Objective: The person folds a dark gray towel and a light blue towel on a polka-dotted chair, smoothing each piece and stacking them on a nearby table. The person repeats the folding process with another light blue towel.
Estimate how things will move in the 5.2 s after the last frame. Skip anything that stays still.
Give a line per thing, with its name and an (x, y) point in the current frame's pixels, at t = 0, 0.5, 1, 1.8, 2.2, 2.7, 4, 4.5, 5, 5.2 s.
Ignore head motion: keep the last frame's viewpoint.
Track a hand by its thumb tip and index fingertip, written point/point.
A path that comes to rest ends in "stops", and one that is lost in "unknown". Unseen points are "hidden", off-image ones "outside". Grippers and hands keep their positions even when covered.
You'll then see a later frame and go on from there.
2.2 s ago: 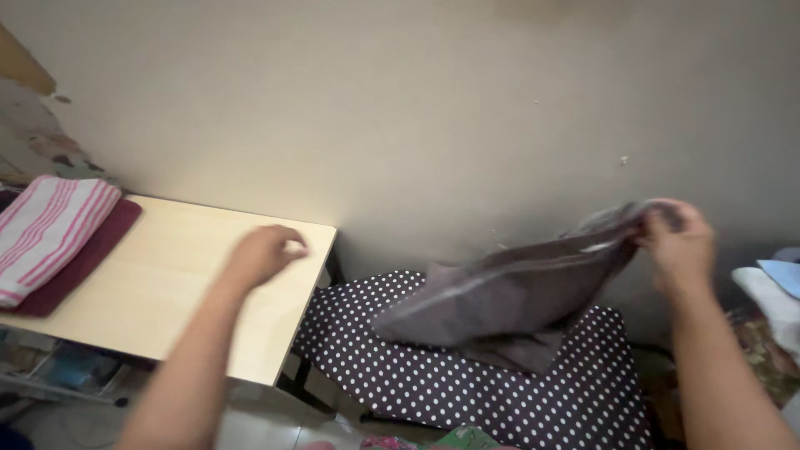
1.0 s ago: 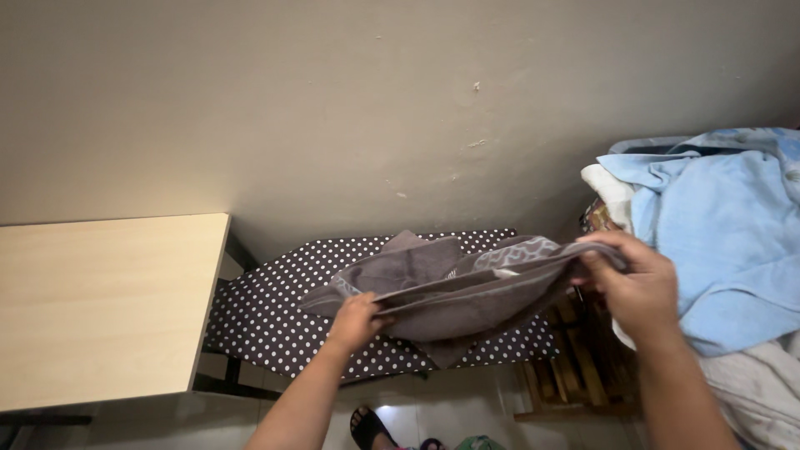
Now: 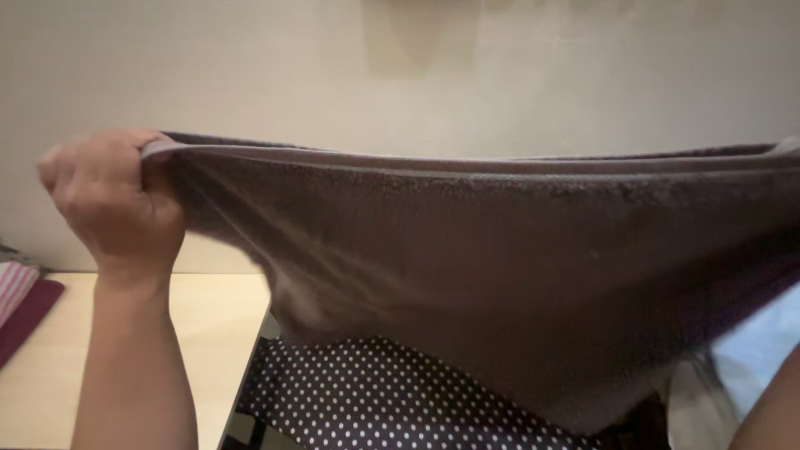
dark gray towel: (481, 262) (445, 268) (451, 281) (438, 385) (432, 378) (433, 392) (430, 390) (427, 380) (426, 380) (432, 383)
left hand: (151, 150)/(158, 162) (261, 173)/(242, 167) (175, 256)/(176, 255) (303, 320)/(282, 317) (311, 412)/(279, 411) (281, 426)/(273, 447) (334, 322)/(330, 320) (338, 316)/(331, 310) (381, 347)/(376, 323) (332, 336)/(318, 321)
right hand: (721, 166)/(720, 169) (699, 123)/(694, 137) (731, 206)/(727, 211) (599, 322)/(609, 308) (556, 419)/(594, 409) (598, 448)/outside (517, 348)/(520, 342) (518, 322)/(525, 315) (454, 360)/(455, 334) (541, 351)/(559, 338)

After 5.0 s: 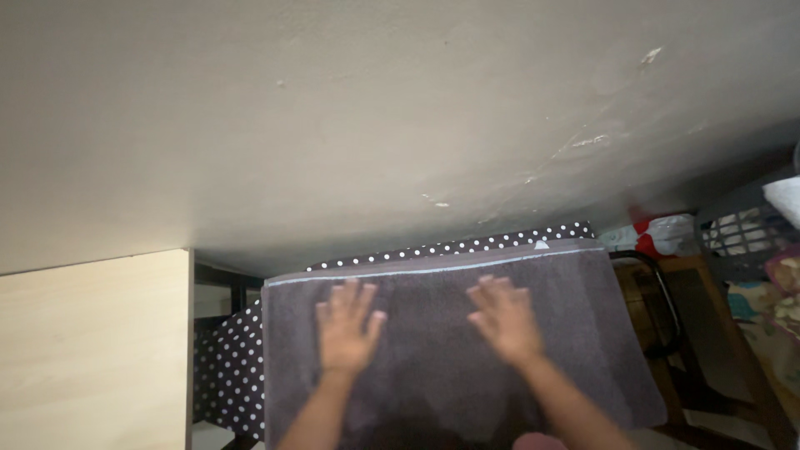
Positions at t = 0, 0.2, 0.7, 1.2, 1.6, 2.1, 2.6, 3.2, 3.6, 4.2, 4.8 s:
dark gray towel: (444, 352) (450, 351) (460, 352) (455, 368) (452, 352) (436, 347) (434, 382) (416, 377) (402, 371) (406, 380) (407, 382)
left hand: (379, 316)/(366, 284) (307, 312)/(282, 291) (454, 399)/(441, 361) (319, 419)/(295, 391) (396, 424)/(377, 389) outside/(568, 409) (462, 354)/(486, 342) (416, 340)/(399, 332) (416, 349)/(396, 334) (467, 348)/(445, 315) (468, 363)/(451, 328)
right hand: (475, 318)/(473, 284) (580, 289)/(600, 269) (452, 397)/(450, 361) (600, 390)/(626, 368) (639, 392)/(670, 410) (627, 394)/(620, 389) (513, 436)/(529, 430) outside (448, 395)/(446, 376) (469, 340)/(480, 303) outside

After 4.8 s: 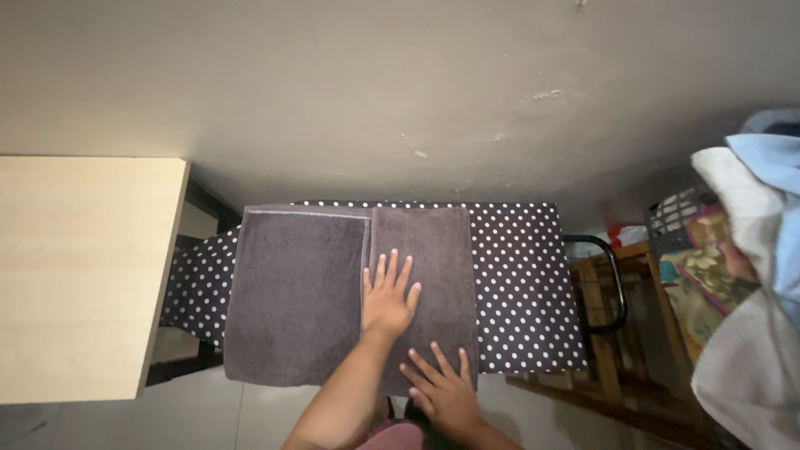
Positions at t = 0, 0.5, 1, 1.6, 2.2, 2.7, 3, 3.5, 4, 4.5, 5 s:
dark gray towel: (360, 297) (356, 302) (303, 303) (265, 290) (255, 282) (246, 291) (257, 285) (249, 312) (278, 309) (265, 310) (104, 355)
left hand: (417, 286)/(407, 257) (405, 320)/(386, 288) (337, 323)/(354, 309) (259, 286)/(245, 276) (273, 291)/(247, 270) (289, 307)/(263, 284) (297, 316)/(274, 299) (243, 330)/(205, 328) (236, 318)/(220, 325) (245, 321)/(238, 319) (128, 338)/(114, 335)
right hand: (416, 393)/(406, 368) (455, 336)/(466, 314) (337, 343)/(368, 286) (278, 341)/(270, 318) (282, 308)/(274, 285) (291, 231)/(296, 202) (223, 324)/(212, 312) (241, 310)/(230, 281) (317, 395)/(301, 368) (313, 311)/(359, 279) (230, 308)/(260, 289)

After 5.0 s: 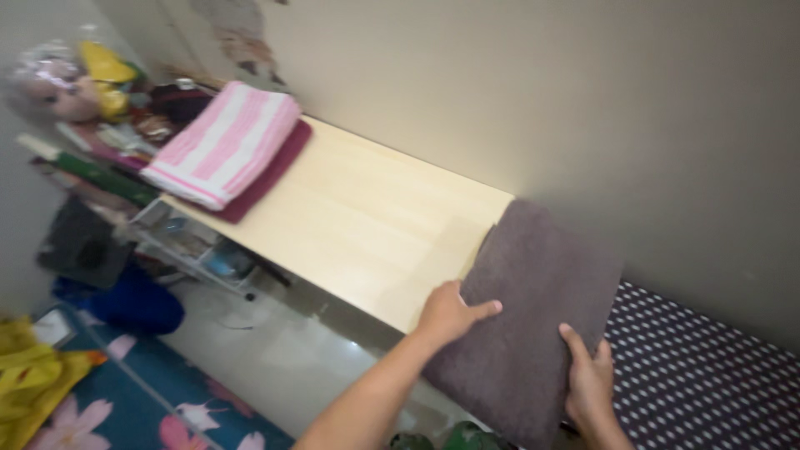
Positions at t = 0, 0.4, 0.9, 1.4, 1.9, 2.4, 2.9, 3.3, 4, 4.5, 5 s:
dark gray towel: (525, 319) (353, 251) (219, 139) (214, 115) (192, 105) (194, 105) (194, 105) (194, 105) hidden hidden hidden
left hand: (496, 309)/(461, 297) (340, 246)/(319, 242) (228, 148)/(217, 146) (220, 117)/(221, 124) (250, 109)/(246, 78) (273, 112)/(275, 89) (270, 155)/(274, 132) (395, 240)/(405, 203) outside outside outside
right hand: (564, 329)/(573, 325) (408, 248)/(415, 244) (292, 154)/(309, 151) (274, 138)/(299, 140) (258, 136)/(275, 103) (256, 139)/(275, 117) (249, 190)/(270, 167) (381, 257)/(399, 218) outside outside outside

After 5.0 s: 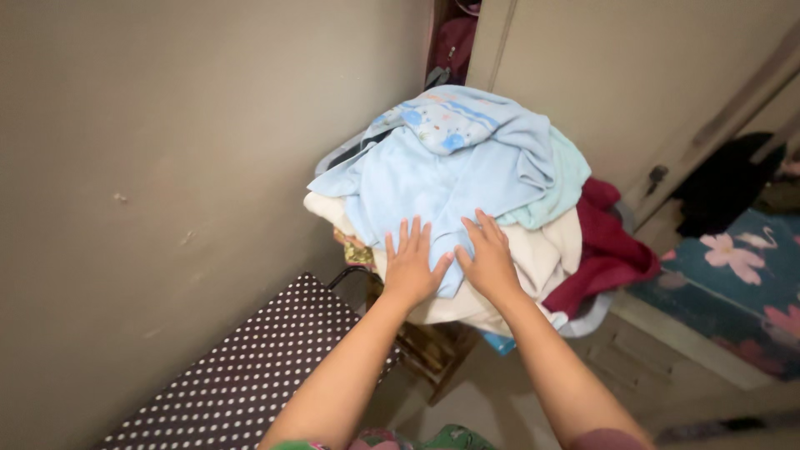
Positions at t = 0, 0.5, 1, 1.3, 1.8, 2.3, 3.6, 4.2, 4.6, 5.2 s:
light blue towel with printed border: (444, 169) (442, 171) (404, 168) (380, 190) (268, 222) (245, 293) (190, 446) outside outside outside
left hand: (450, 257)/(425, 223) (446, 256)/(422, 221) (323, 210)/(346, 204) (337, 222)/(347, 219) (52, 226)/(131, 196) outside outside outside (185, 435)/(165, 418) outside
right hand: (458, 249)/(466, 220) (522, 184)/(549, 173) (399, 274)/(405, 275) (394, 310)/(381, 290) (309, 324)/(311, 257) (260, 278)/(237, 263) (252, 284)/(243, 280) (279, 293)/(294, 281) (199, 416)/(188, 416) (88, 393)/(90, 399)

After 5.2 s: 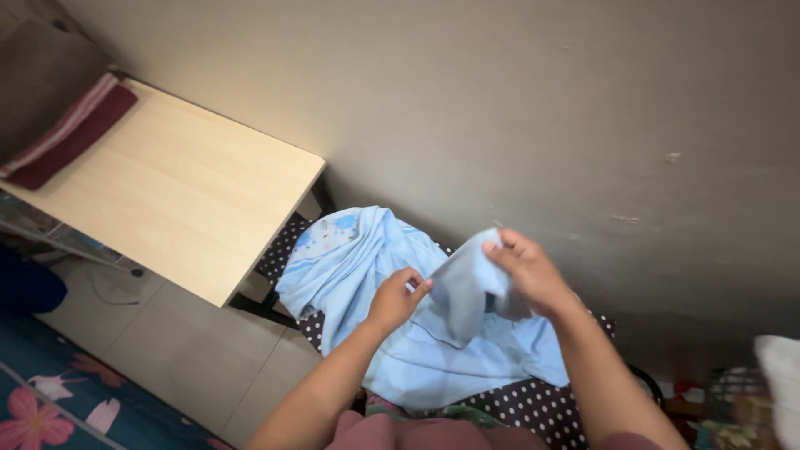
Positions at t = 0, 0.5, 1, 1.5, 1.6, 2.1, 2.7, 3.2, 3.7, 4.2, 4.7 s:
light blue towel with printed border: (419, 312) (397, 312) (400, 296) (407, 294) (408, 297) (416, 301) (425, 304) (423, 306) (422, 306) (423, 310) (420, 289)
left hand: (429, 285)/(417, 286) (335, 293)/(326, 280) (317, 305)/(303, 292) (364, 228)/(365, 228) (392, 223)/(397, 225) (410, 215)/(414, 214) (416, 259)/(429, 244) (414, 247)/(430, 226) (430, 252)/(420, 265) (430, 273)/(429, 260) (372, 146)/(379, 159)
right hand: (488, 243)/(481, 244) (381, 276)/(387, 262) (368, 277)/(376, 263) (387, 253)/(390, 248) (398, 250)/(400, 243) (415, 270)/(417, 264) (458, 248)/(451, 261) (430, 270)/(432, 255) (435, 263)/(439, 251) (431, 262)/(433, 248) (423, 297)/(432, 291)

